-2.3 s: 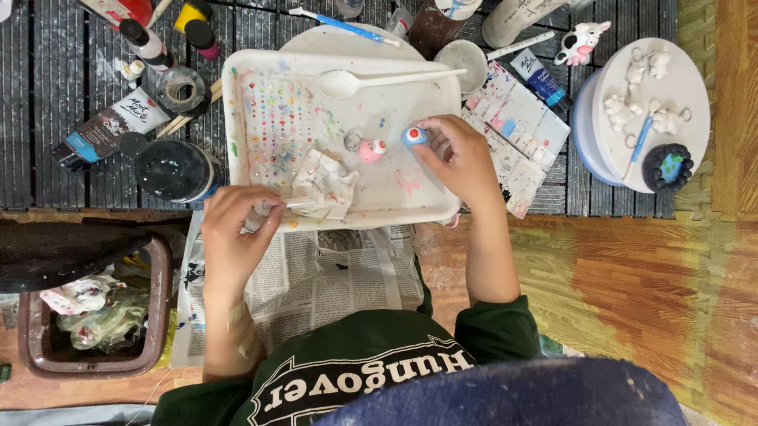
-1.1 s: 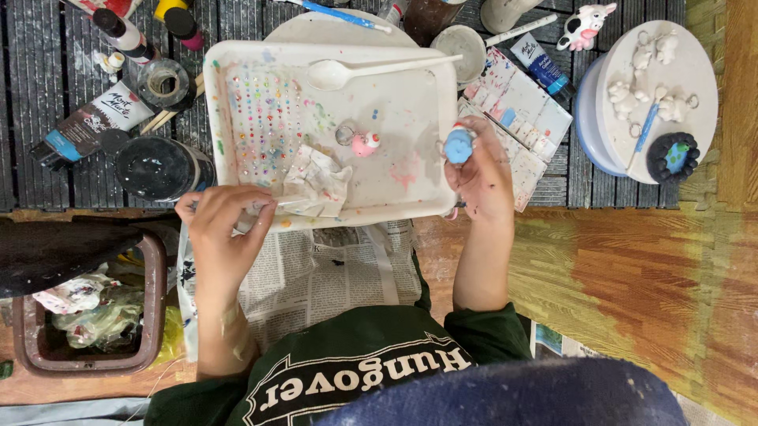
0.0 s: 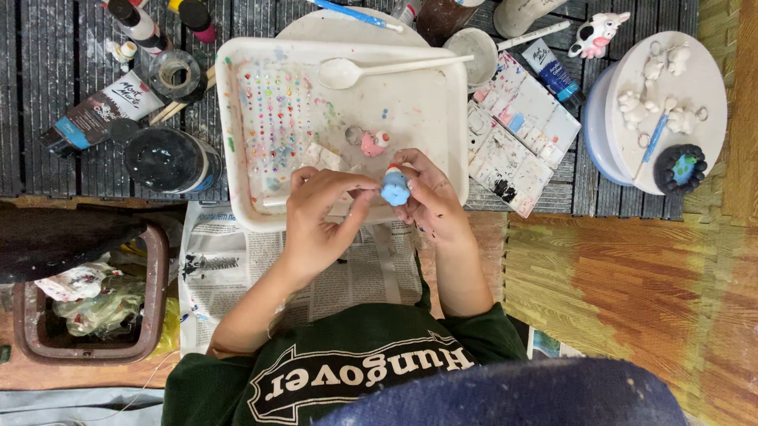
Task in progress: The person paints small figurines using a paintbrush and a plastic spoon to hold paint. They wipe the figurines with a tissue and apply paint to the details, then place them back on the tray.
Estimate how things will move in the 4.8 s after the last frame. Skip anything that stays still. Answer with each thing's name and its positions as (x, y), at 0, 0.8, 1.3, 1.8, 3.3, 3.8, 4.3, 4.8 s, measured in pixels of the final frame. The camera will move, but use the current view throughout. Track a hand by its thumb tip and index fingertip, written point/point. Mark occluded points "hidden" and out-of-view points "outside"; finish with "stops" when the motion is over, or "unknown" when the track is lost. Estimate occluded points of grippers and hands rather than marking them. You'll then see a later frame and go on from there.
blue figurine keychain: (394, 188) (441, 131) (421, 128) (415, 148) (411, 146) (411, 148) (401, 151) (407, 146)
paint-stained white tray: (342, 133) (342, 133) (344, 131) (338, 123) (329, 121) stops
left hand: (368, 196)/(371, 185) (358, 207)/(354, 195) (324, 191)/(315, 177) (279, 170)/(278, 160) (344, 132)/(360, 114) (343, 152)/(355, 137) (338, 193)/(338, 183) (379, 210)/(386, 188)
right hand: (413, 180)/(397, 161) (436, 143)/(457, 121) (418, 144)/(425, 124) (427, 155)/(432, 141) (403, 151)/(406, 135) (403, 153)/(404, 137) (385, 143)/(379, 130) (397, 167)/(397, 150)

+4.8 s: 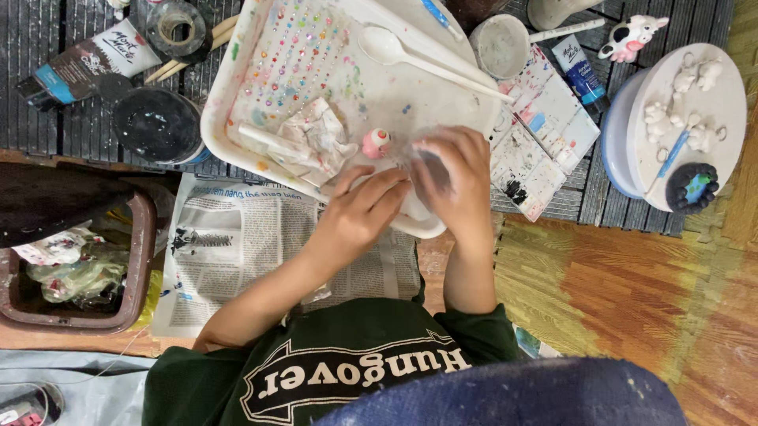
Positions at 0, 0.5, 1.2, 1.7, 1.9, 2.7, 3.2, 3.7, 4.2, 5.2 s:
pink figurine keychain: (375, 143) (375, 143) (378, 145) (380, 142) (381, 142) (382, 139) (383, 142) (394, 148) (398, 159) (381, 162)
left hand: (394, 205)/(405, 183) (407, 211)/(417, 190) (310, 173)/(315, 154) (391, 202)/(359, 142) (393, 208)/(365, 146) (396, 206)/(375, 147) (382, 205)/(363, 157) (367, 199)/(361, 166) (388, 205)/(371, 165) (385, 216)/(363, 168)
right hand: (416, 162)/(420, 145) (417, 189)/(419, 171) (421, 166)/(427, 161) (420, 163)/(426, 155) (419, 163)/(425, 155) (420, 163)/(427, 158) (414, 155)/(427, 150) (408, 150)/(425, 147) (406, 163)/(417, 160) (382, 173)/(395, 169)

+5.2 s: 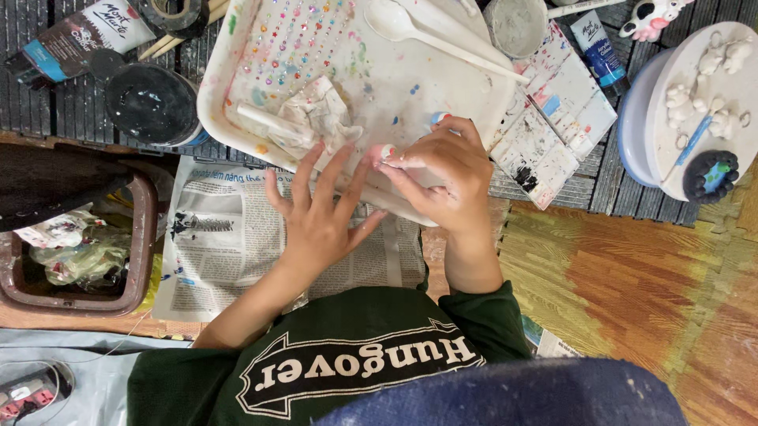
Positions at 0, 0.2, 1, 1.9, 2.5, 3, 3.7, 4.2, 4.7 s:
pink figurine keychain: (381, 155) (382, 155) (379, 159) (383, 155) (378, 139) (380, 142) (382, 145) (383, 152) (383, 152)
slim white tube: (270, 121) (270, 121) hidden hidden (251, 99) (244, 101) (269, 124) stops
left hand: (386, 208)/(363, 158) (386, 210)/(365, 158) (328, 160)/(322, 136) (336, 168)/(329, 131) (306, 143)/(302, 146) (312, 145)/(299, 143) (275, 187)/(256, 166) (262, 187)/(244, 160) (265, 187)/(249, 162)
right hand: (384, 164)/(397, 160) (381, 165)/(396, 161) (390, 145)/(403, 133) (406, 134)/(420, 129) (417, 138)/(428, 133) (414, 118)/(423, 108) (394, 108)/(393, 88) (397, 103)/(391, 86) (383, 114)/(381, 106)

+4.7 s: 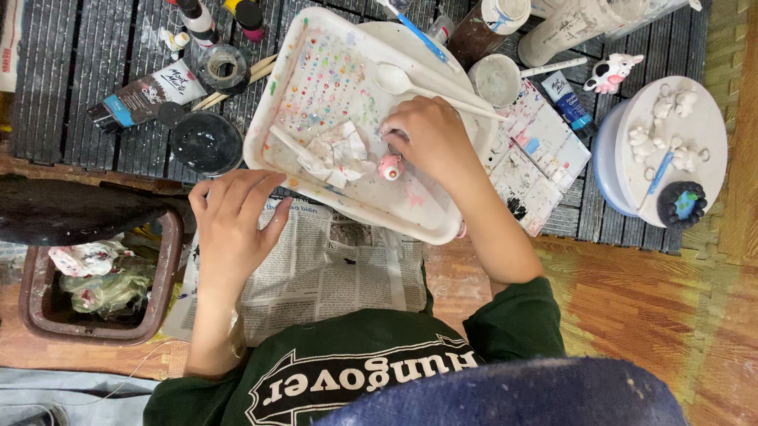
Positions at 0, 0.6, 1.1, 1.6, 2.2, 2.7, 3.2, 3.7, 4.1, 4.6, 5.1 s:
crumpled white tissue: (339, 155) (339, 155) (339, 155) (339, 155) (333, 153) (382, 98) (372, 114) (365, 137) (307, 171) (312, 160) (312, 160)
slim white tube: (295, 146) (295, 146) (295, 146) (284, 149) (272, 154) (285, 161) (286, 160) (286, 162) (270, 196) hidden hidden
left hand: (289, 201)/(278, 177) (290, 203)/(280, 177) (294, 198)/(285, 179) (319, 172)/(325, 157) (276, 163)/(265, 146) (290, 170)/(281, 154) (289, 172)/(283, 153) (290, 175)/(283, 155) (286, 191)/(275, 179) (330, 186)/(327, 171) (330, 188)/(324, 167)
right hand: (389, 142)/(388, 136) (385, 140)/(390, 140) (409, 113)/(410, 109) (432, 106)/(421, 109) (351, 183)/(341, 168) (400, 120)/(400, 115) (383, 147)/(389, 111) (385, 147)/(382, 143) (332, 185)/(322, 170) (409, 151)/(406, 145) (426, 149)/(430, 136)

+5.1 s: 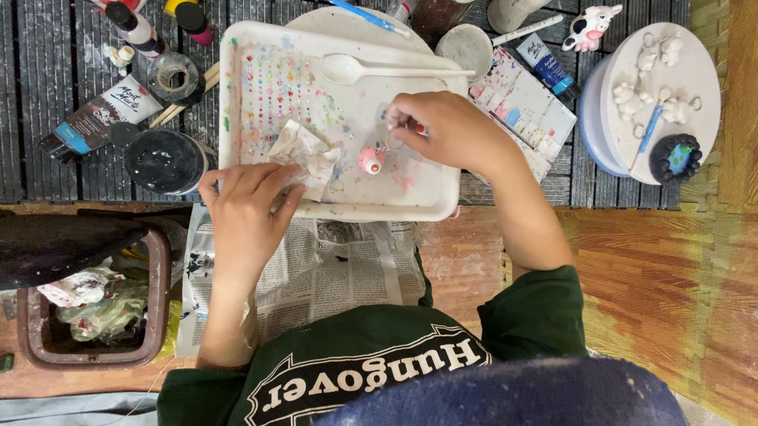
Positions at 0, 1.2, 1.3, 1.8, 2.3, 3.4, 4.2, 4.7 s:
pink figurine keychain: (371, 160) (379, 142) (374, 138) (367, 134) (368, 135) (363, 141) (372, 136) (370, 135)
left hand: (300, 189)/(291, 169) (349, 177)/(320, 112) (339, 178)/(311, 115) (325, 180)/(305, 121) (321, 177)/(300, 120) (322, 159)/(302, 106) (309, 189)/(302, 168) (306, 188)/(300, 158)
right hand: (394, 136)/(397, 122) (406, 125)/(412, 114) (403, 121)/(409, 110) (391, 120)/(401, 104) (392, 120)/(404, 105) (386, 127)/(398, 110) (396, 121)/(409, 104) (397, 119)/(409, 103)

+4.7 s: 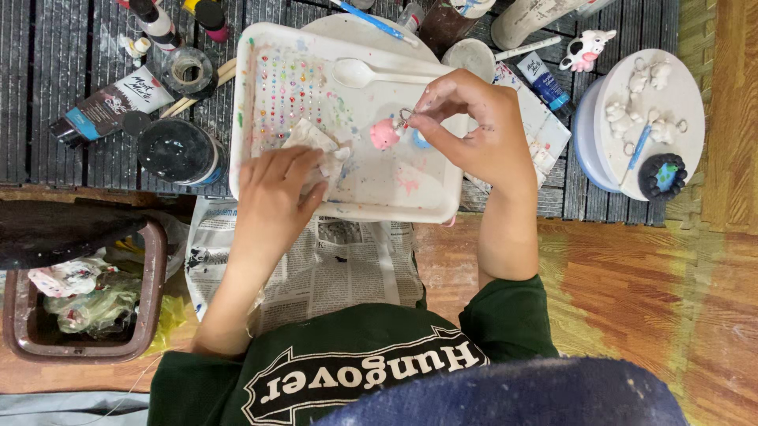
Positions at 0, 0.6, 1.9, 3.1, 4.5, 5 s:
pink figurine keychain: (385, 134) (388, 134) (383, 110) (372, 111) stops
left hand: (318, 184)/(315, 154) (295, 167)/(290, 116) (298, 169)/(283, 127) (292, 176)/(289, 153) (367, 193)/(372, 172) (378, 211)/(378, 196)
right hand: (414, 119)/(427, 104) (417, 118)/(431, 103) (404, 92)/(414, 80) (447, 109)/(452, 101) (399, 198)/(379, 178) (385, 196)/(407, 166)

